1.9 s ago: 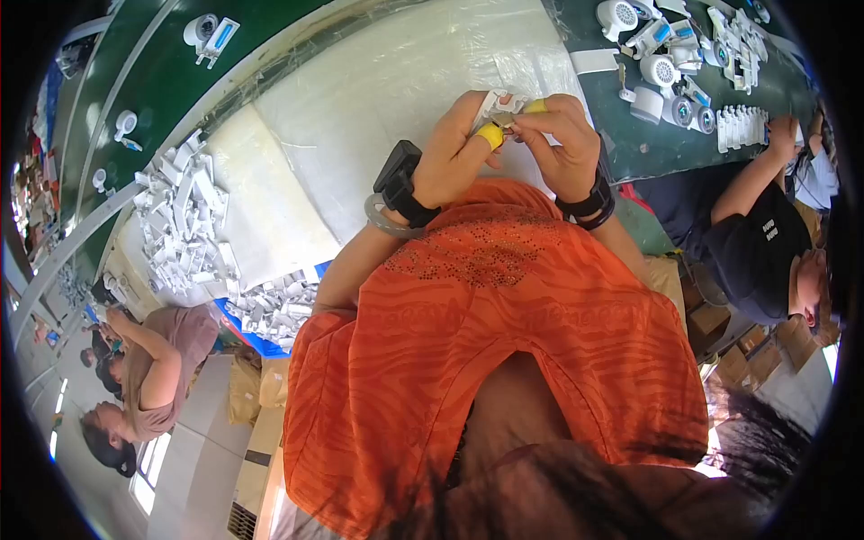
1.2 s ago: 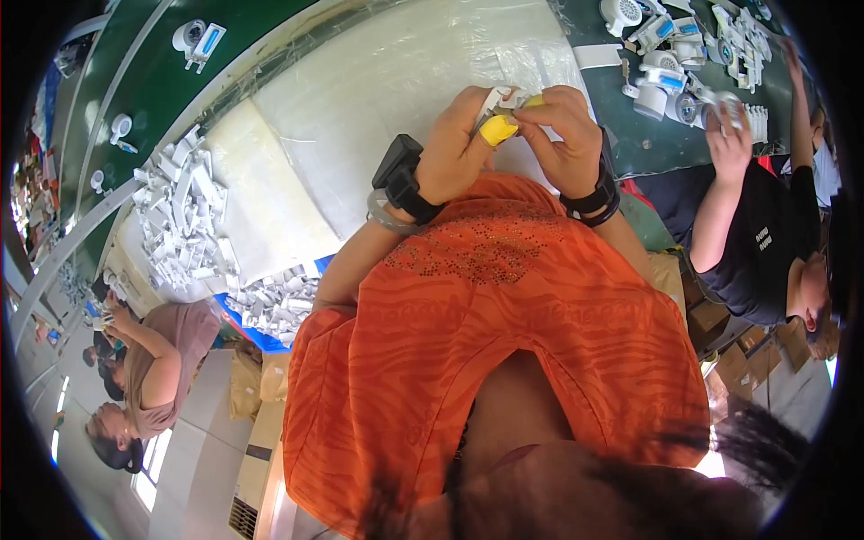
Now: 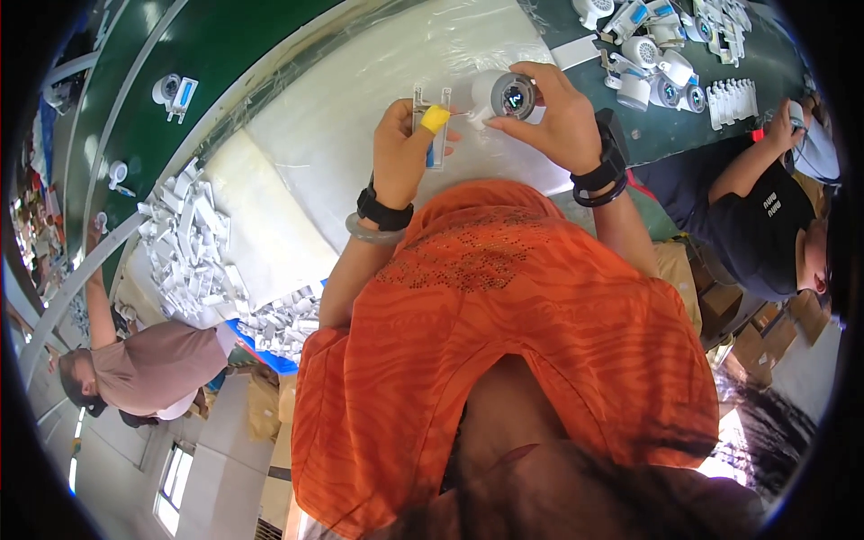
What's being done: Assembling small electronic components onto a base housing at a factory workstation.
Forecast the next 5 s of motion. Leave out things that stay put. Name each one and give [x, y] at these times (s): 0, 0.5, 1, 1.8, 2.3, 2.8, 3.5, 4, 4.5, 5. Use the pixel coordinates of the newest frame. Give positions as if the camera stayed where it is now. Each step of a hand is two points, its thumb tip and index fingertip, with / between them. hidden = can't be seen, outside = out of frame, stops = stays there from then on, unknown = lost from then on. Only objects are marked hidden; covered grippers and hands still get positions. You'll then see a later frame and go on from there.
white mini fan head with wired battery handle: [489, 103] [495, 99] [493, 97] [352, 47] [198, 53] stops
white mini fan head with wired battery handle: [633, 89] [633, 89] [633, 89] [633, 89] [614, 43] [513, 112] [478, 114] [477, 108] [483, 108] [487, 109]
left hand: [438, 112]/[436, 109] [440, 116]/[439, 109] [445, 123]/[442, 112] [302, 47]/[324, 41] [355, 80]/[362, 62] [496, 120]/[488, 69] [478, 115]/[489, 100] [474, 121]/[486, 93] [480, 130]/[493, 98] [481, 130]/[496, 100]
right hand: [497, 123]/[513, 69] [497, 123]/[515, 72] [498, 122]/[513, 71] [541, 80]/[552, 60] [605, 63]/[611, 64] [523, 106]/[514, 101] [511, 116]/[519, 108] [509, 126]/[508, 115] stops

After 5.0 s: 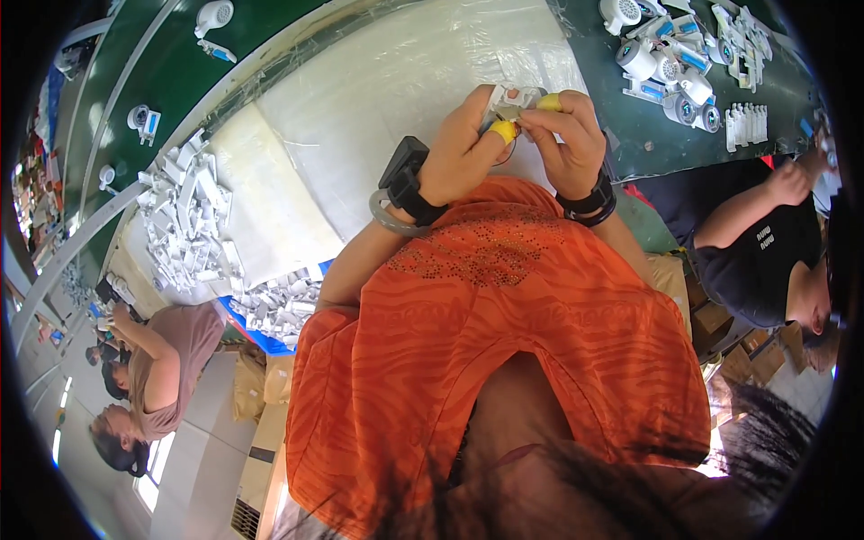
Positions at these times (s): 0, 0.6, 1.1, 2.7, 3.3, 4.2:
white mini fan head with wired battery handle: [510, 108] [506, 102] [501, 97] [524, 80] [528, 83] [373, 31]
left hand: [501, 128]/[518, 99] [503, 126]/[513, 101] [500, 114]/[508, 99] [470, 106]/[472, 107] [472, 109]/[475, 109] [345, 28]/[353, 24]
right hand: [523, 125]/[524, 114] [523, 120]/[523, 108] [520, 117]/[520, 106] [516, 93]/[543, 53] [517, 95]/[544, 56] [587, 56]/[606, 38]

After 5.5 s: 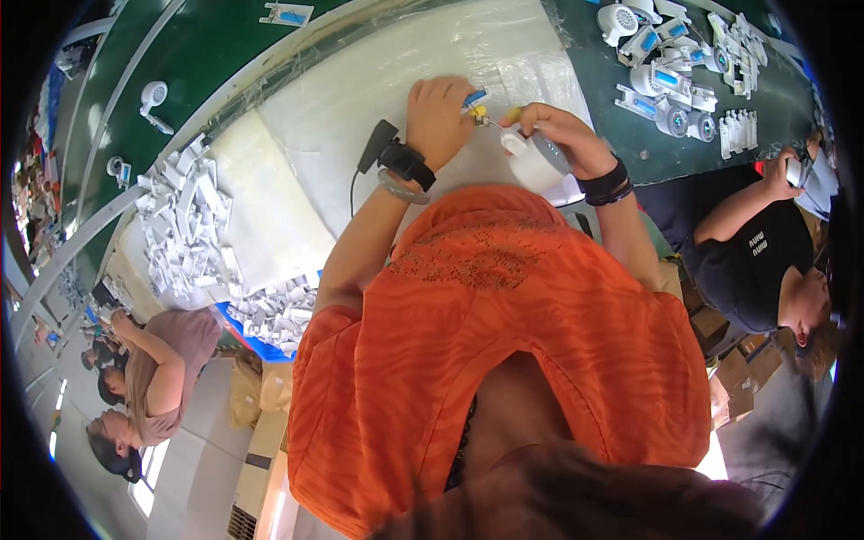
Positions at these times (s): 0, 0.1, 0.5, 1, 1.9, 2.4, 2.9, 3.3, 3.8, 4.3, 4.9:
white mini fan head with wired battery handle: [521, 146] [517, 156] [485, 141] [461, 102] [470, 106] [474, 102] [479, 90] [487, 83] [488, 80] [490, 76] [485, 74]
left hand: [469, 113]/[473, 84] [465, 123]/[462, 94] [463, 139]/[453, 101] [446, 101]/[442, 84] [458, 92]/[483, 91] [468, 96]/[480, 85] [460, 99]/[481, 78] [472, 102]/[492, 77] [473, 103]/[494, 73] [475, 100]/[496, 74] [487, 96]/[487, 72]
right hand: [548, 135]/[516, 123] [512, 144]/[500, 131] [494, 164]/[492, 159] [500, 128]/[490, 118] [507, 110]/[507, 100] [510, 101]/[512, 95] [507, 99]/[506, 91] [501, 102]/[501, 93] [501, 101]/[499, 91] [505, 97]/[501, 87] [501, 90]/[499, 81]

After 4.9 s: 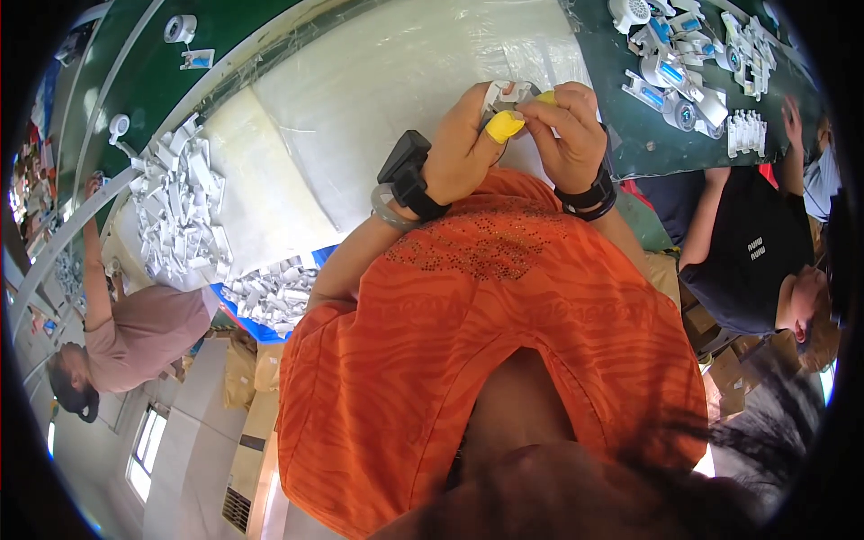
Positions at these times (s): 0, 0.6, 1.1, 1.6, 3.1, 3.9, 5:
white mini fan head with wired battery handle: [506, 103] [505, 108] [537, 77] [544, 83] outside [227, 33] [227, 33]
white mini fan head with wired battery handle: [653, 97] [653, 97] [653, 97] [653, 97] [666, 108] [555, 105] [518, 137]
left hand: [508, 122]/[511, 96] [494, 107]/[508, 107] [465, 102]/[466, 105] [473, 111]/[476, 104] [298, 33]/[290, 23] [538, 112]/[541, 94] [483, 88]/[495, 87]
right hand: [524, 117]/[522, 108] [528, 113]/[538, 85] [510, 86]/[543, 45] [510, 91]/[543, 50] [647, 123]/[654, 92] [527, 139]/[539, 115] [526, 92]/[508, 120]

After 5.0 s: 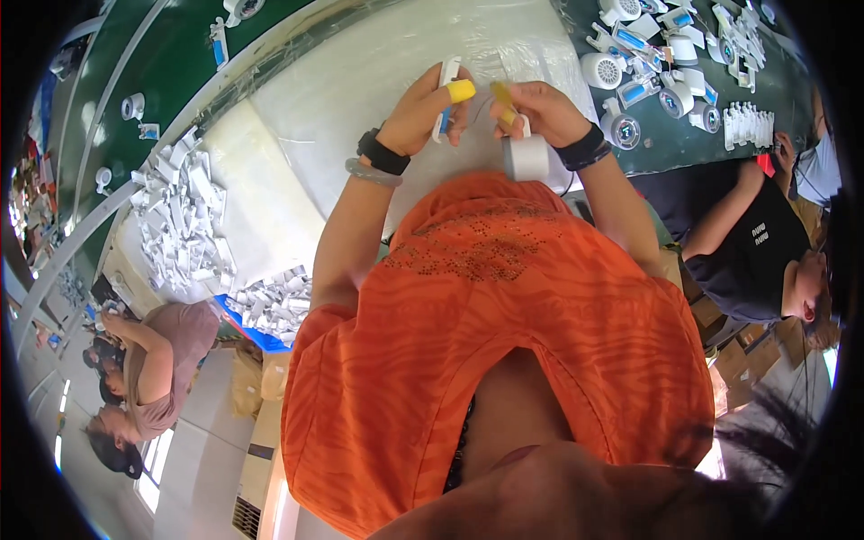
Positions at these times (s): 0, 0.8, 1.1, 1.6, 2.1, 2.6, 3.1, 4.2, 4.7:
white mini fan head with wired battery handle: [502, 132] [477, 106] [483, 101] [490, 101] [489, 102] [489, 104] [489, 95] [507, 91] [510, 96]
left hand: [465, 84]/[476, 82] [474, 105]/[487, 88] [474, 116]/[493, 88] [478, 120]/[497, 96] [491, 116]/[497, 88] [477, 104]/[493, 90] [468, 119]/[472, 108] [455, 117]/[451, 107] [456, 119]/[452, 111]
right hand: [508, 85]/[492, 114] [508, 114]/[510, 101] [506, 119]/[508, 109] [509, 118]/[510, 107] [507, 116]/[506, 107] [499, 116]/[510, 80] [498, 114]/[492, 60] [498, 107]/[526, 66] unknown

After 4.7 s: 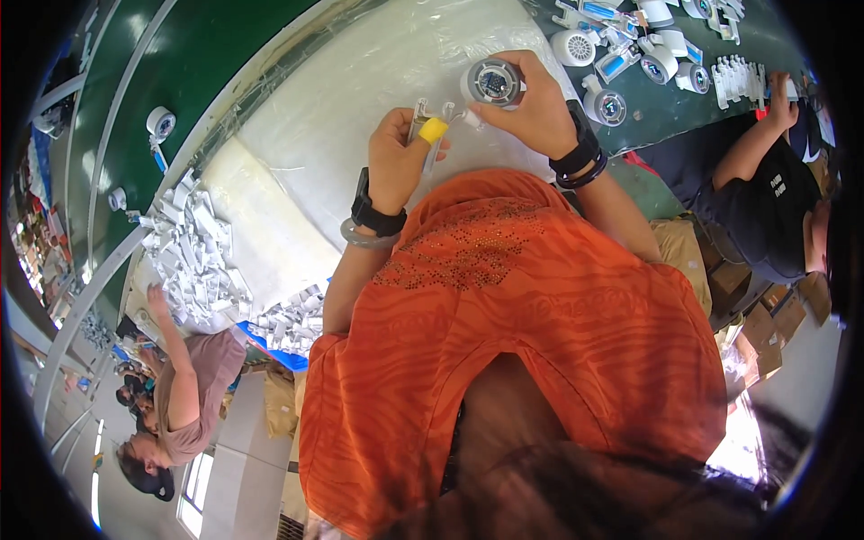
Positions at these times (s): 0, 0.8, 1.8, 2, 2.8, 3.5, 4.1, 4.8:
white mini fan head with wired battery handle: [474, 94] [390, 82] [153, 96] stops
white mini fan head with wired battery handle: [605, 104] [605, 104] [575, 135] [541, 153] [495, 119] [474, 111] [480, 106] [485, 108]
left hand: [434, 125]/[430, 117] [360, 70]/[375, 65] [493, 125]/[498, 85] [483, 127]/[486, 72] [479, 125]/[471, 81] [463, 113]/[479, 95] [474, 130]/[484, 99] [478, 131]/[486, 101]

